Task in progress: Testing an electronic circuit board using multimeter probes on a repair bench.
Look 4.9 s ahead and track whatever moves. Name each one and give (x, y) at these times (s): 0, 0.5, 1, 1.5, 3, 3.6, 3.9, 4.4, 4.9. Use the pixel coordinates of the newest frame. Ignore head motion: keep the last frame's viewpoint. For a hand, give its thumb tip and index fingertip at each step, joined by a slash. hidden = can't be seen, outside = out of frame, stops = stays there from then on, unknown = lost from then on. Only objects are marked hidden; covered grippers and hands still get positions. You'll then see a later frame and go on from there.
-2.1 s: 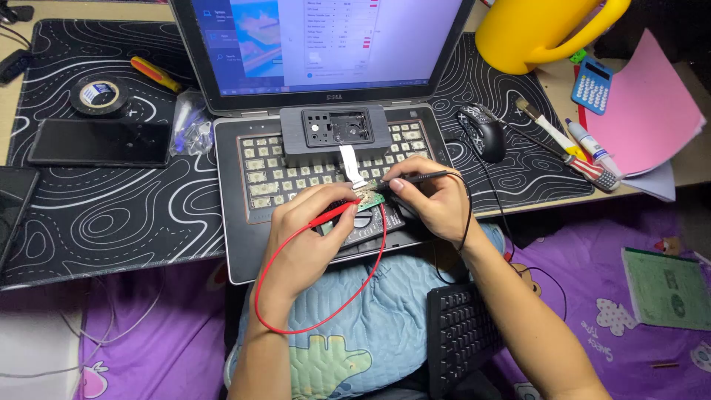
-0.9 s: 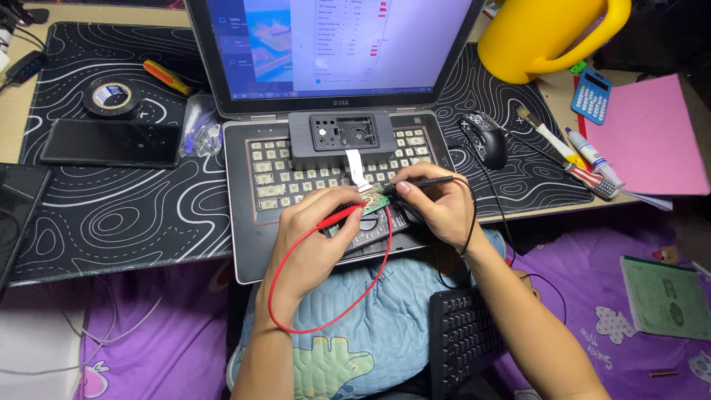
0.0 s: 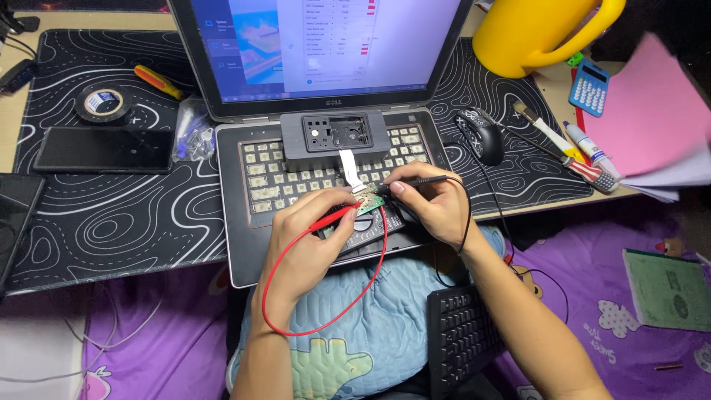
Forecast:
black multimeter probe: (413, 183) (409, 184) (412, 182) (413, 180) (415, 179) (441, 152) (453, 140) (469, 123) (469, 123)
right hand: (391, 181)/(384, 180) (386, 186)/(381, 185) (390, 181)/(384, 180) (390, 180)/(385, 178) (393, 179)/(387, 177) (474, 129)/(472, 113) (472, 133)/(468, 121) stops

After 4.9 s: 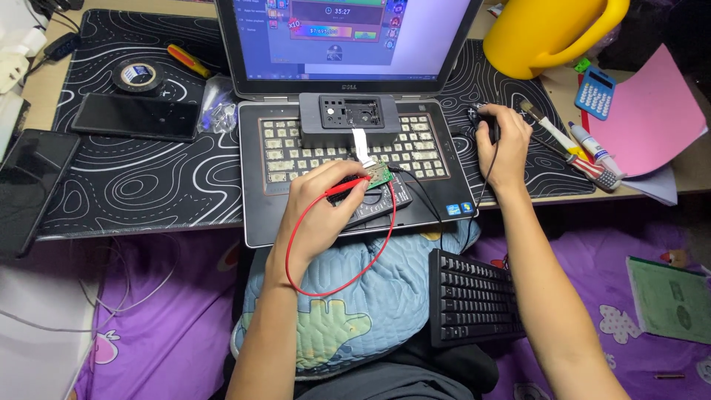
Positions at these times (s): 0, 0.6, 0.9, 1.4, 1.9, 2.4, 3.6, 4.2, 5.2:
black multimeter probe: (477, 113) (477, 113) (478, 113) (477, 113) (475, 115) (476, 116) (480, 111) (464, 143) (415, 156)
right hand: (482, 125)/(479, 112) (482, 124)/(479, 112) (481, 124)/(478, 112) (481, 123)/(480, 111) (480, 123)/(477, 115) (480, 124)/(478, 113) (483, 122)/(483, 107) (446, 142)/(448, 137) (405, 151)/(403, 153)

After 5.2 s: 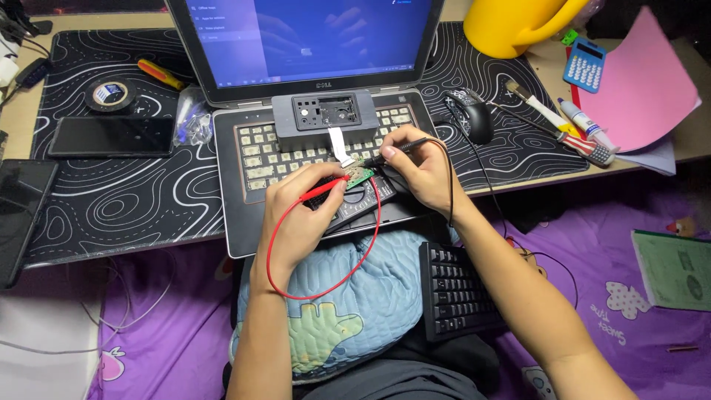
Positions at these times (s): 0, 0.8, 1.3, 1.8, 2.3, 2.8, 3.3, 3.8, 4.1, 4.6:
black multimeter probe: (394, 151) (393, 152) (397, 149) (398, 150) (420, 126) (464, 99) stops
right hand: (383, 148)/(382, 149) (381, 149)/(380, 149) (385, 142)/(385, 147) (385, 145)/(384, 148) (409, 123)/(401, 121) (459, 111)/(468, 82) (462, 105)/(460, 87) stops

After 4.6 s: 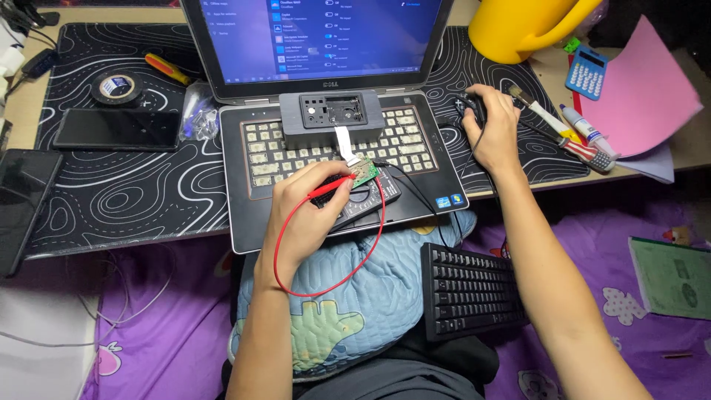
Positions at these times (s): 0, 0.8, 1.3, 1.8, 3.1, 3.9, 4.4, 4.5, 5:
black multimeter probe: (468, 98) (467, 97) (466, 98) (466, 97) (467, 102) (465, 101) (473, 96) (464, 104) (397, 148)
right hand: (466, 112)/(467, 92) (465, 112)/(467, 89) (467, 111)/(464, 92) (467, 109)/(464, 92) (466, 114)/(464, 95) (468, 112)/(462, 95) (475, 101)/(472, 83) (465, 106)/(458, 94) (387, 144)/(378, 151)

